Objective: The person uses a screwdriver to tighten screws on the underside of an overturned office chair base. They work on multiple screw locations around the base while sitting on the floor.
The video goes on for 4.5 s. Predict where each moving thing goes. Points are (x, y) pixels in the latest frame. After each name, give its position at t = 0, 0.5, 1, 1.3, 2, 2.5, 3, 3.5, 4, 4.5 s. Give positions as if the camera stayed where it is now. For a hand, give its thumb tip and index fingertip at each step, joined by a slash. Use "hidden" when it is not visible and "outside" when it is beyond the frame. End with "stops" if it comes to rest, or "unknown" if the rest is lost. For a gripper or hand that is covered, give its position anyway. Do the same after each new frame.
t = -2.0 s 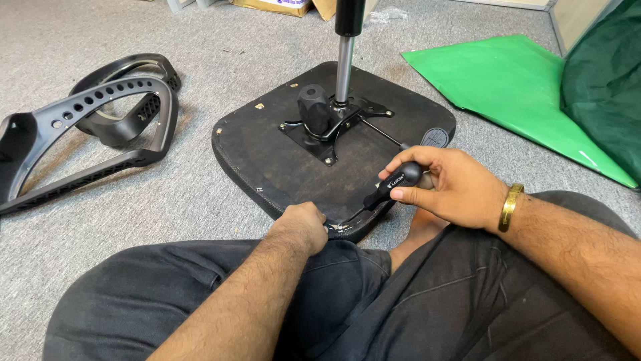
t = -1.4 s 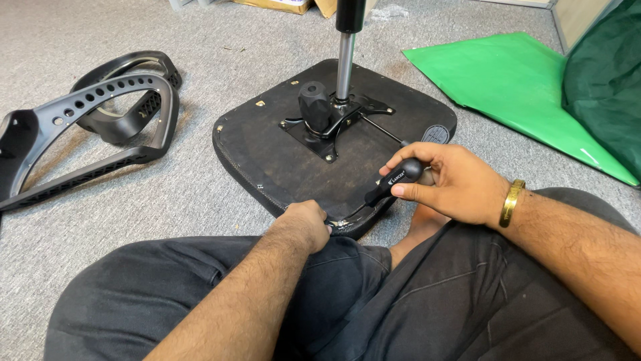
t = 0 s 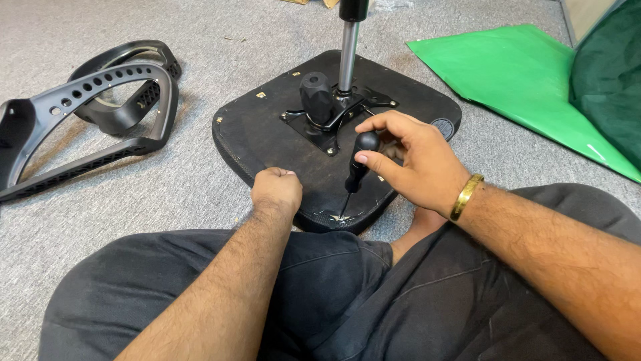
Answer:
left hand: (291, 176)/(294, 181) (300, 174)/(304, 179) (308, 175)/(313, 180) (321, 200)/(324, 195) (339, 197)/(344, 187) (345, 197)/(347, 187) (352, 199)/(352, 189) (351, 199)/(352, 192) stops
right hand: (364, 163)/(365, 137) (352, 187)/(345, 153) (364, 167)/(364, 140) (364, 169)/(365, 138) (366, 166)/(372, 141) (367, 165)/(372, 140) (368, 165)/(365, 135) (371, 160)/(365, 130) (374, 156)/(367, 132) (377, 154)/(368, 133)

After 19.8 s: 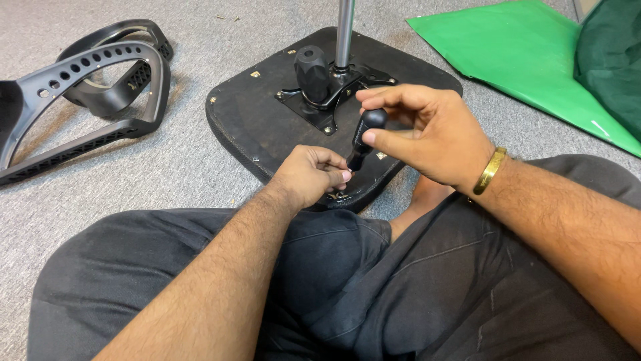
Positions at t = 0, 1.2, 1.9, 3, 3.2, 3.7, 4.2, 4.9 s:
right hand: (371, 141)/(362, 108) (373, 143)/(367, 116) (378, 139)/(368, 119) (370, 146)/(371, 118) (373, 147)/(370, 119) (368, 150)/(366, 121) (371, 141)/(370, 118) (378, 136)/(368, 105)

